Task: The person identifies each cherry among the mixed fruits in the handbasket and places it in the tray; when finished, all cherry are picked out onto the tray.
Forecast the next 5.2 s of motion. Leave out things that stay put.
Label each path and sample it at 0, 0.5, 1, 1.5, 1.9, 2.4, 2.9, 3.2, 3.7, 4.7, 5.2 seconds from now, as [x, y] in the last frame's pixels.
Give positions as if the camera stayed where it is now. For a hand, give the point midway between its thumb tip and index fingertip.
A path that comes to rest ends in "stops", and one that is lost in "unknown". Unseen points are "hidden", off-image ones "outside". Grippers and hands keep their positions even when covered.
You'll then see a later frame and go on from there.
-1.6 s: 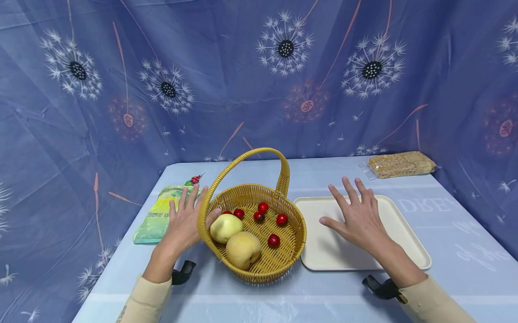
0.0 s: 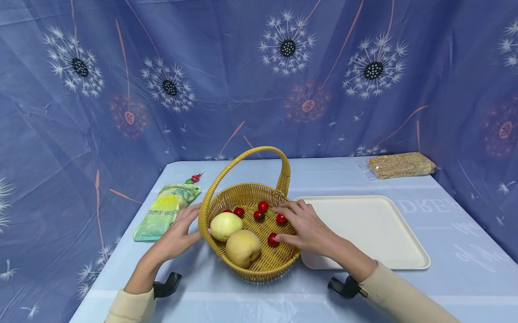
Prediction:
red cherry: [273, 240] [273, 240] [273, 240] [272, 239] [272, 240] [271, 238] [274, 232] [282, 226] [307, 218] [327, 226] [328, 227]
right hand: [273, 225] [268, 235] [268, 240] [268, 241] [269, 246] [269, 247] [270, 240] [277, 233] [303, 223] [325, 230] [325, 232]

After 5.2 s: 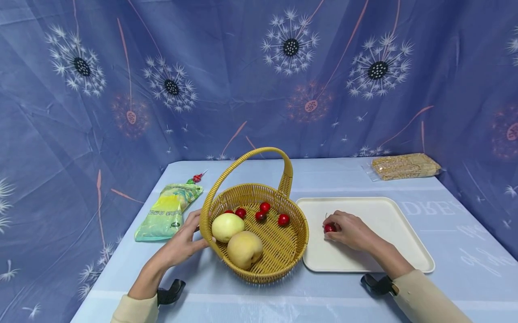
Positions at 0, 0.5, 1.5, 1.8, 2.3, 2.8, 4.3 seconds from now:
right hand: [327, 234] [327, 227] [274, 211] [259, 206] [248, 203] [249, 207] [252, 221]

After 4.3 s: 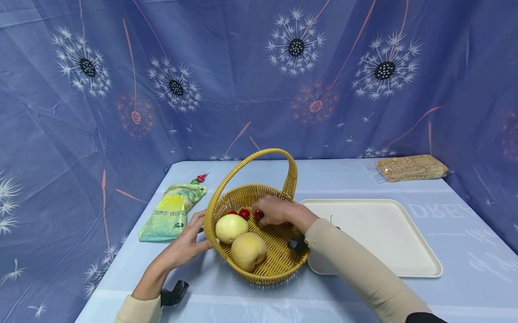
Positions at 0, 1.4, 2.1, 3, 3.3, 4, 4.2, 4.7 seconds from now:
dark red cherry: [259, 216] [285, 203] [333, 213] [348, 230] stops
right hand: [256, 222] [283, 208] [332, 216] [348, 232] [347, 233] [349, 230] [345, 221] [314, 213]

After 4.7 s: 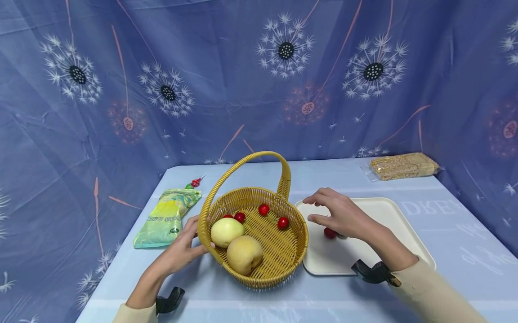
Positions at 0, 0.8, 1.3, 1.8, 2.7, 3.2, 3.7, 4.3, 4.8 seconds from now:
red cherry: [282, 223] [282, 223] [282, 223] [278, 225] [270, 229] [278, 218] [311, 210] [348, 216] [354, 224]
right hand: [307, 213] [268, 211] [260, 217] [271, 228] [268, 235] [275, 224] [310, 214] [348, 219] [355, 228]

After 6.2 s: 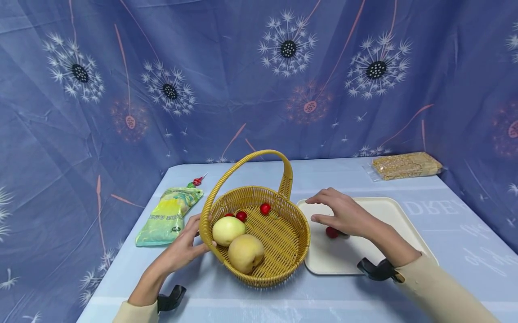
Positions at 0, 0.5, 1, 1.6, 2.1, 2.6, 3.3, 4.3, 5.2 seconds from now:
red cherry: [265, 208] [265, 208] [265, 208] [263, 209] [262, 210] [259, 213] [259, 214] [296, 204] [313, 213]
right hand: [312, 213] [275, 212] [253, 208] [252, 205] [254, 213] [254, 219] [257, 224] [291, 208] [312, 213]

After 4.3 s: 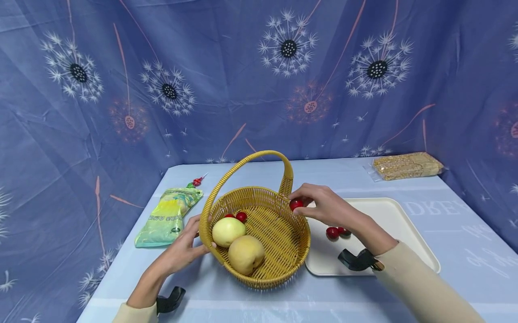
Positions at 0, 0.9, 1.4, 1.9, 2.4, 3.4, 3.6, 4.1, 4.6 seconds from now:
red cherry: [296, 205] [314, 213] [316, 218] stops
right hand: [291, 209] [312, 214] [313, 220] [315, 216] [306, 202] [254, 205] [250, 208] [244, 212] [240, 218]

